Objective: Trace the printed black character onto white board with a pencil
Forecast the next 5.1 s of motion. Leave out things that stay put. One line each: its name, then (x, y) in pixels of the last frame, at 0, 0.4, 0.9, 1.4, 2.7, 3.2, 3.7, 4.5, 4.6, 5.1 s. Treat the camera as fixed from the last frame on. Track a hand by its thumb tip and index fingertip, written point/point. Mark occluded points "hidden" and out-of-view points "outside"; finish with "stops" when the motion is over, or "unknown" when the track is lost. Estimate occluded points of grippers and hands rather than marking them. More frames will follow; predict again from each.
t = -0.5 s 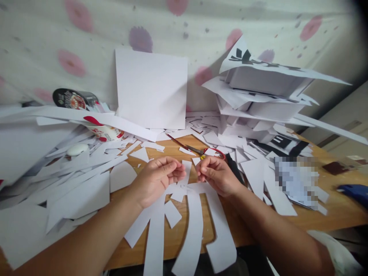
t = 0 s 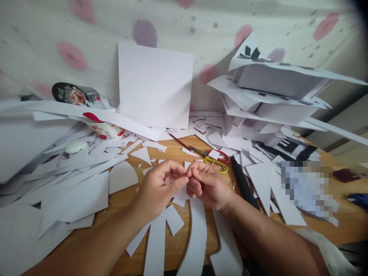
left hand: (190, 178)/(185, 175) (186, 177)/(181, 180) (182, 173)/(179, 177) (179, 172)/(180, 170) (181, 173)/(179, 173) (179, 173)/(180, 173) (177, 172)/(177, 175) (166, 156)/(161, 155) (165, 154)/(161, 154) (157, 152)/(156, 144)
right hand: (194, 168)/(190, 175) (192, 172)/(189, 178) (190, 180)/(181, 170) (196, 175)/(180, 174) (196, 174)/(180, 172) (196, 174)/(180, 172) (195, 174)/(179, 170) (202, 163)/(202, 167) (202, 161)/(200, 160) (205, 160)/(201, 158)

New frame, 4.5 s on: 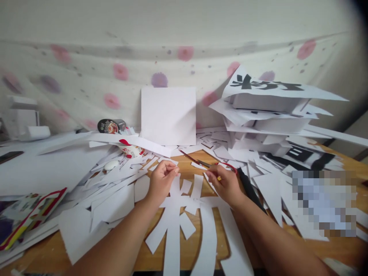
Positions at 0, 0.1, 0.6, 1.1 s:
left hand: (178, 169)/(175, 168) (177, 168)/(174, 168) (171, 166)/(171, 160) (175, 168)/(176, 166)
right hand: (208, 174)/(208, 177) (208, 173)/(207, 172) (211, 172)/(208, 170) (217, 208)/(209, 202)

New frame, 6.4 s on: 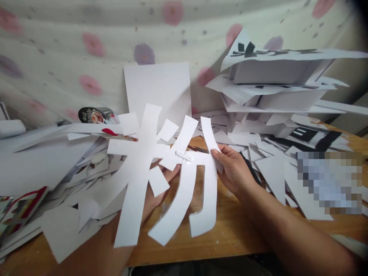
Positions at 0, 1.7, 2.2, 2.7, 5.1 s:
white foam board Chinese character cutout: (168, 169) hidden (175, 147) (170, 157) (181, 156)
right hand: (211, 150)/(212, 150) (199, 161)/(197, 149) (188, 176)/(184, 151) (191, 178)/(186, 156) (197, 165)/(191, 153)

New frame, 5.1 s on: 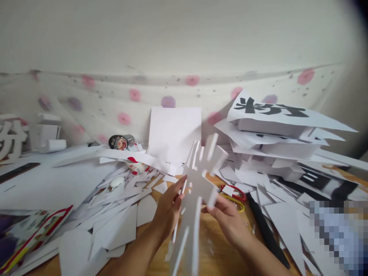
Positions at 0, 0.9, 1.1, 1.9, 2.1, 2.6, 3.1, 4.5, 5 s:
white foam board Chinese character cutout: (194, 192) (170, 179) (169, 178) (175, 178) (172, 177) (182, 232) (201, 259) (201, 246) (201, 246)
left hand: (185, 194)/(189, 183) (181, 191)/(182, 177) (181, 192)/(183, 177) (187, 194)/(186, 179) (183, 189)/(181, 176) (197, 261)/(198, 229) outside unknown
right hand: (208, 203)/(203, 189) (208, 195)/(206, 203) (208, 196)/(207, 203) (219, 194)/(217, 197) (219, 190)/(218, 200) outside outside outside outside

